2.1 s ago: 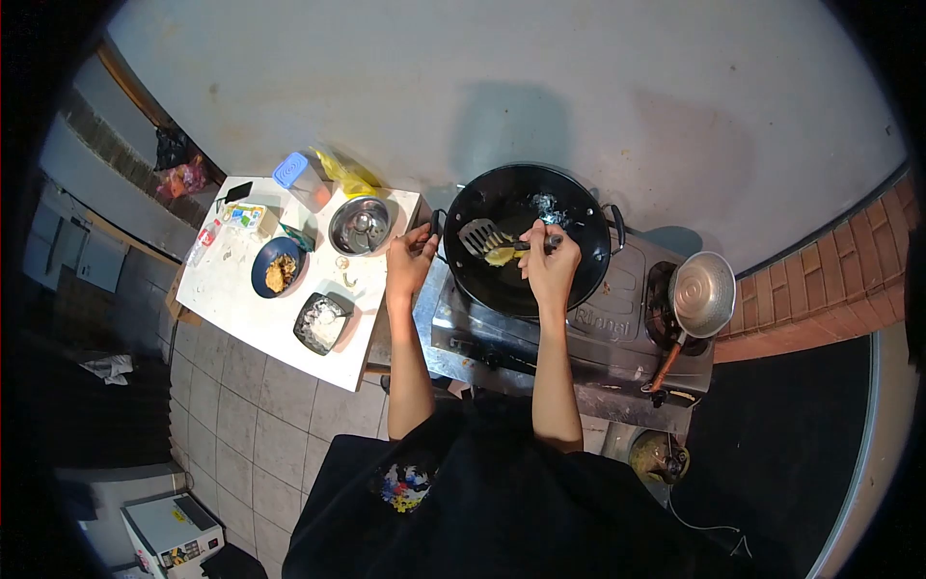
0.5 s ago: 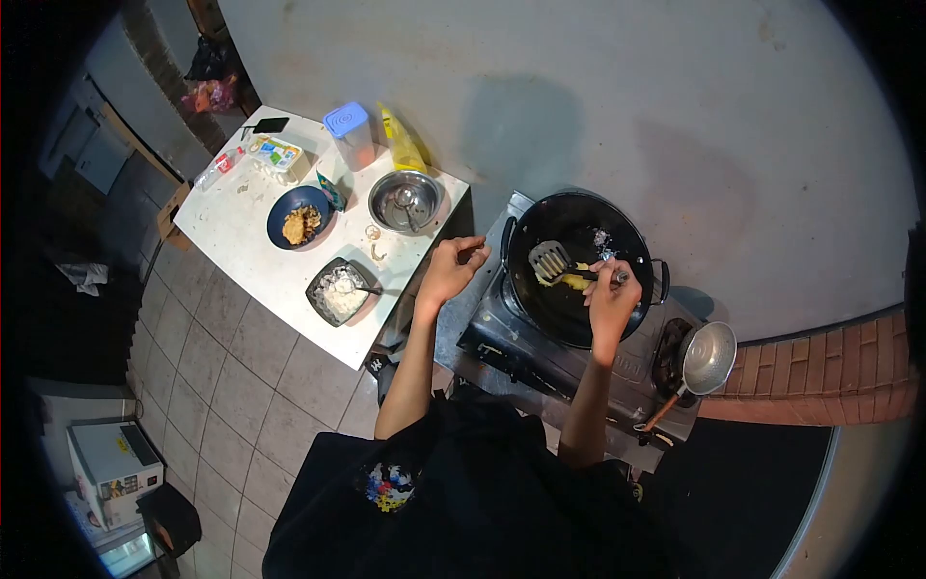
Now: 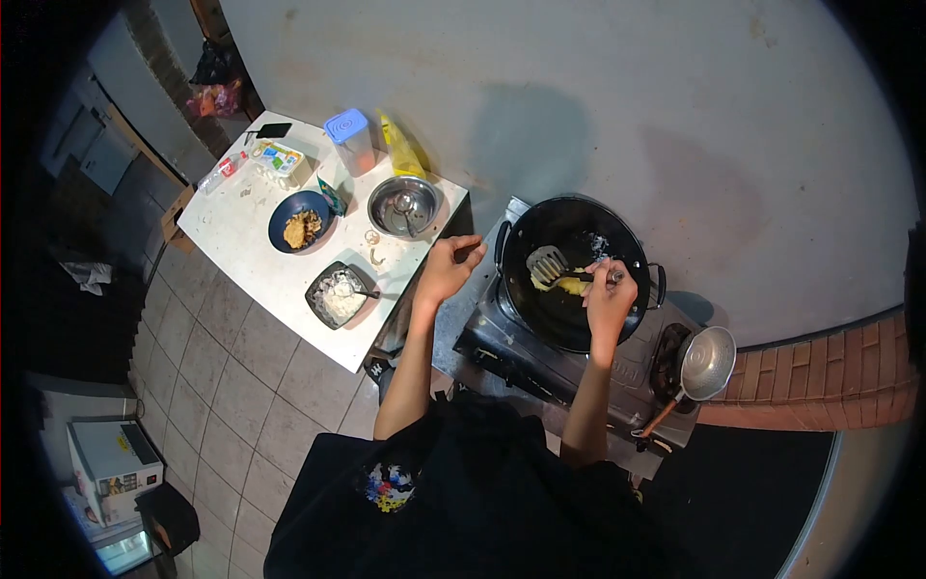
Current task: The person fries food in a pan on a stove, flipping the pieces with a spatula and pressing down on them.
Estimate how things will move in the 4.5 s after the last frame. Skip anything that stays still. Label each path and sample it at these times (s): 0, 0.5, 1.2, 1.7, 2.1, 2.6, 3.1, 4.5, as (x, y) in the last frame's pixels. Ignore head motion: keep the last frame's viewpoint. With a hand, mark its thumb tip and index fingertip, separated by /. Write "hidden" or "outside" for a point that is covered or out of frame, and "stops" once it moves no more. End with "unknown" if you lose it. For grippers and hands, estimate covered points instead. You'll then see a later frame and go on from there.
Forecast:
slotted metal spatula: (567, 271) (583, 204) (610, 298) (587, 295) stops
left hand: (484, 249)/(479, 238) (466, 246)/(463, 243) (496, 251)/(488, 241) (499, 245)/(492, 230) stops
right hand: (605, 259)/(592, 272) (632, 202)/(614, 214) (657, 302)/(641, 307) (623, 301)/(607, 305) (620, 300)/(604, 310) stops

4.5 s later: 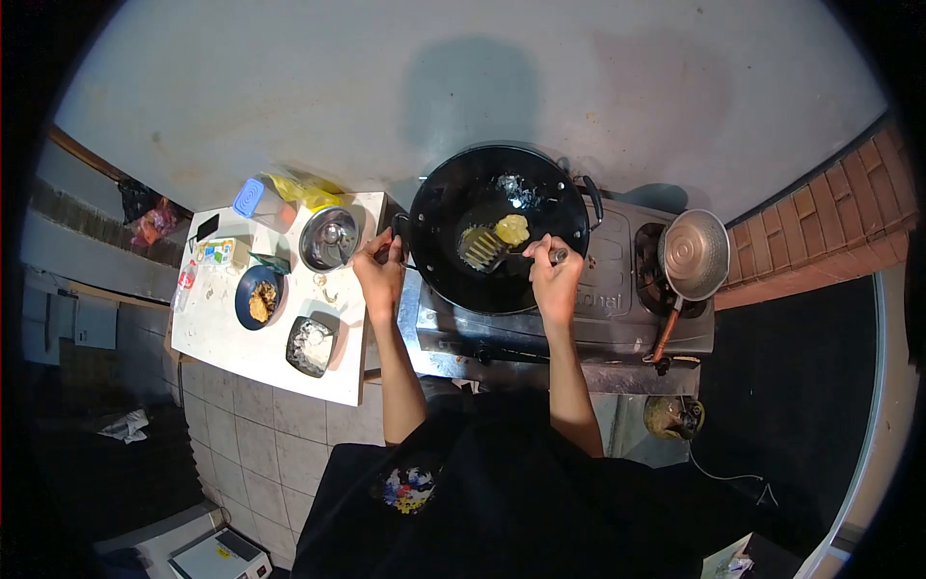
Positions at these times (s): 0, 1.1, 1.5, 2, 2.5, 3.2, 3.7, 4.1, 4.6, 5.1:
slotted metal spatula: (506, 255) (512, 252) (511, 253) (538, 251) (533, 247) (518, 233) (487, 212) (534, 237) (510, 247) (512, 245)
round yellow fritter: (476, 245) (476, 245) (476, 245) (476, 245) (468, 237) (472, 251) (486, 265) stops
lumpy yellow fritter: (512, 229) (512, 229) (512, 229) (512, 229) (500, 224) (477, 207) (459, 216) (481, 227) stops
right hand: (540, 238)/(530, 254) (544, 232)/(535, 251) (537, 235)/(533, 251) (549, 250)/(556, 256) (540, 230)/(549, 245) (533, 217)/(532, 237) (501, 203)/(509, 222) (567, 211)/(555, 232) (538, 222)/(534, 241) (535, 221)/(534, 239)

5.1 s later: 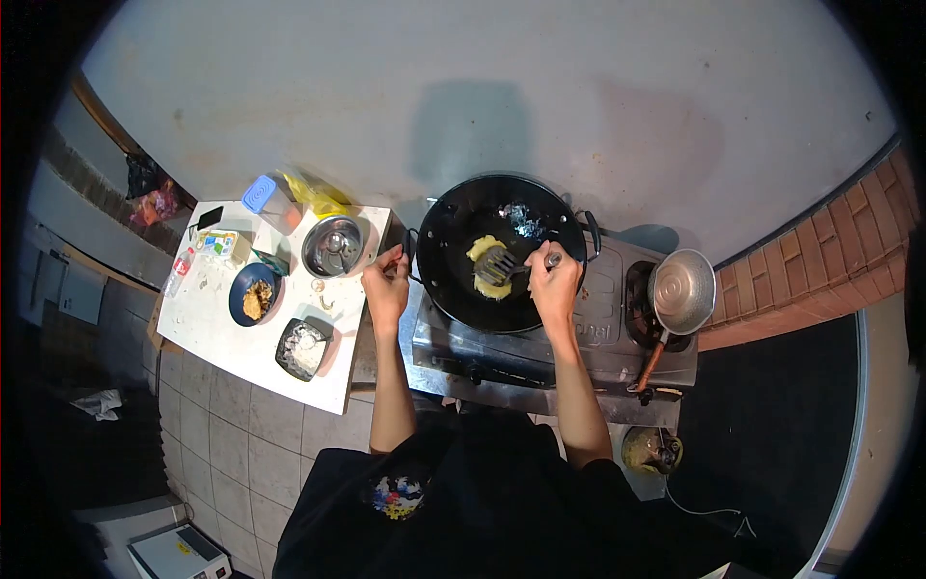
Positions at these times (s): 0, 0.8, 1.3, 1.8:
slotted metal spatula: (517, 268) (520, 266) (525, 263) (544, 254)
right hand: (540, 248)/(537, 264) (546, 250)/(540, 268) (550, 244)/(545, 263) (569, 237)/(559, 254)

